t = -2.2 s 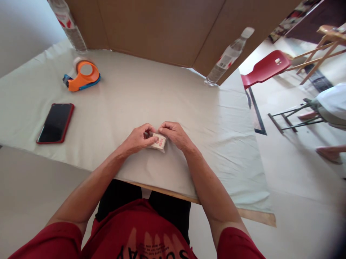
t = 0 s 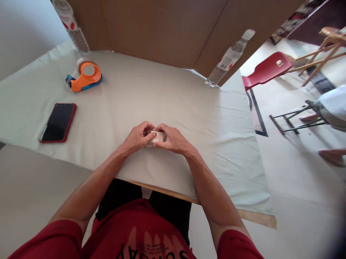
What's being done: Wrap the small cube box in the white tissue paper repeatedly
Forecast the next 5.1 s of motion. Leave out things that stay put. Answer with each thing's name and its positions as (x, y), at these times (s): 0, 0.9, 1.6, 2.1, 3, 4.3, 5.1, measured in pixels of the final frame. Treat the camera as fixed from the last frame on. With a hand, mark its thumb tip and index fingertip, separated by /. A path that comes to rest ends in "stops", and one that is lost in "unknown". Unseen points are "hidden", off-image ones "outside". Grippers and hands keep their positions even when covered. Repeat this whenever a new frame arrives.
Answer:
white tissue paper sheet: (156, 140) (156, 140) (157, 141) (157, 142) (158, 134) (154, 133) (155, 130)
left hand: (155, 134)/(154, 130) (152, 133)/(152, 131) (155, 137)/(155, 133) (156, 139)/(155, 127) (159, 142)/(155, 118) (149, 130)/(152, 123) (148, 129)/(146, 128)
right hand: (154, 144)/(154, 133) (162, 129)/(161, 133) (159, 131)/(157, 135) (158, 130)/(156, 136) (164, 125)/(159, 121) (153, 132)/(156, 128) (163, 122)/(164, 127)

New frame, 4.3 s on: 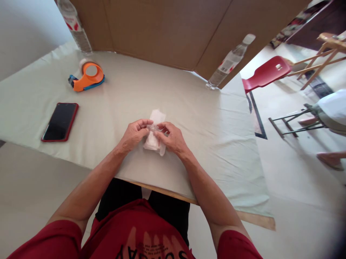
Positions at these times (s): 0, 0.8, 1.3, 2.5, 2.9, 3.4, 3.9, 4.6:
small cream cube box with red print: hidden (154, 136) (154, 136) (154, 134) (154, 134) (189, 121) stops
white tissue paper sheet: (155, 134) (156, 130) (155, 124) (152, 135) (152, 135) (154, 132) (153, 133) (153, 137)
left hand: (150, 131)/(153, 124) (149, 130)/(147, 129) (134, 117)/(131, 119) (142, 129)/(145, 122) (146, 139)/(151, 115) (153, 141)/(155, 122) (155, 142)/(156, 126) (148, 134)/(146, 122)
right hand: (155, 132)/(157, 129) (165, 123)/(165, 128) (175, 124)/(176, 125) (159, 133)/(160, 122) (153, 141)/(153, 129) (187, 124)/(189, 115) (155, 135)/(155, 125) (161, 130)/(162, 123)

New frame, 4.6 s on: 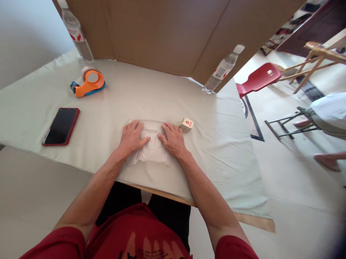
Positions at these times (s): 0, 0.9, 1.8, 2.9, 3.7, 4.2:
small cream cube box with red print: (187, 125) (187, 125) (172, 127) (157, 134) stops
right hand: (159, 134)/(160, 126) (170, 130)/(167, 124) (168, 128)/(172, 119) (156, 139)/(152, 128) stops

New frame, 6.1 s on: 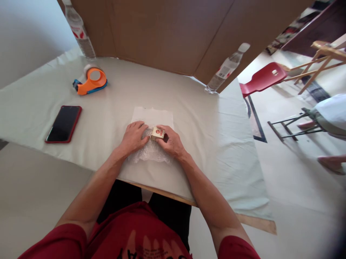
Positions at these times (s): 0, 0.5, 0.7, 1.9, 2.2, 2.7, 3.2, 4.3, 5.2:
left hand: (147, 136)/(148, 128) (146, 136)/(148, 128) (147, 136)/(148, 128) (143, 135)/(150, 123) (143, 135)/(151, 123) (142, 134)/(152, 126) (147, 132)/(150, 126) (151, 134)/(150, 136) (146, 134)/(145, 131)
right hand: (157, 138)/(155, 127) (157, 138)/(154, 127) (156, 139)/(155, 127) (154, 140)/(151, 128) (155, 140)/(151, 127) (153, 156)/(153, 148) (156, 160)/(158, 155) (156, 134)/(158, 136) (152, 141)/(151, 138)

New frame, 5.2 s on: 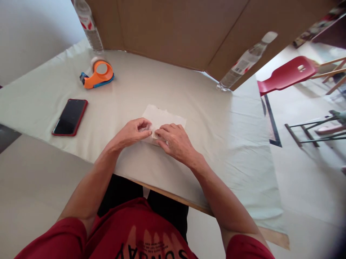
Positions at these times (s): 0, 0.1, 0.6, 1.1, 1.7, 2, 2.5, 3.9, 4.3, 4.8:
white tissue paper sheet: (161, 127) (161, 126) (152, 134) (152, 135) (153, 134) (156, 135) (168, 128) (169, 131) (169, 131) (169, 126)
left hand: (151, 131)/(151, 128) (146, 131)/(147, 127) (144, 130)/(138, 126) (146, 130)/(135, 128) (147, 129)/(142, 127) (151, 128)/(148, 127) (157, 132)/(158, 130) (162, 134)/(163, 135) (164, 134)/(163, 137) (162, 137)/(166, 135)
right hand: (158, 139)/(157, 136) (157, 140)/(155, 135) (153, 141)/(154, 137) (153, 141)/(154, 137) (152, 141)/(153, 137) (152, 141)/(153, 137) (164, 139)/(162, 141) (172, 137)/(183, 125) (171, 135)/(180, 120) (166, 134)/(174, 119)

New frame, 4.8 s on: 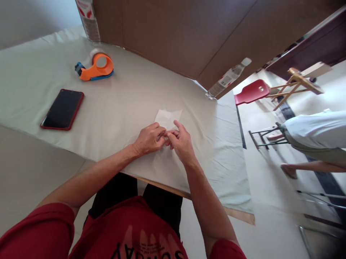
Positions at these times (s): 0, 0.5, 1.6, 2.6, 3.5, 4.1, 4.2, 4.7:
right hand: (167, 133)/(172, 120) (169, 135)/(170, 119) (167, 120)/(167, 117) (166, 116)/(169, 117) (166, 113)/(166, 114) (167, 112)/(167, 109) (168, 111)/(168, 108) (166, 113)/(167, 111)

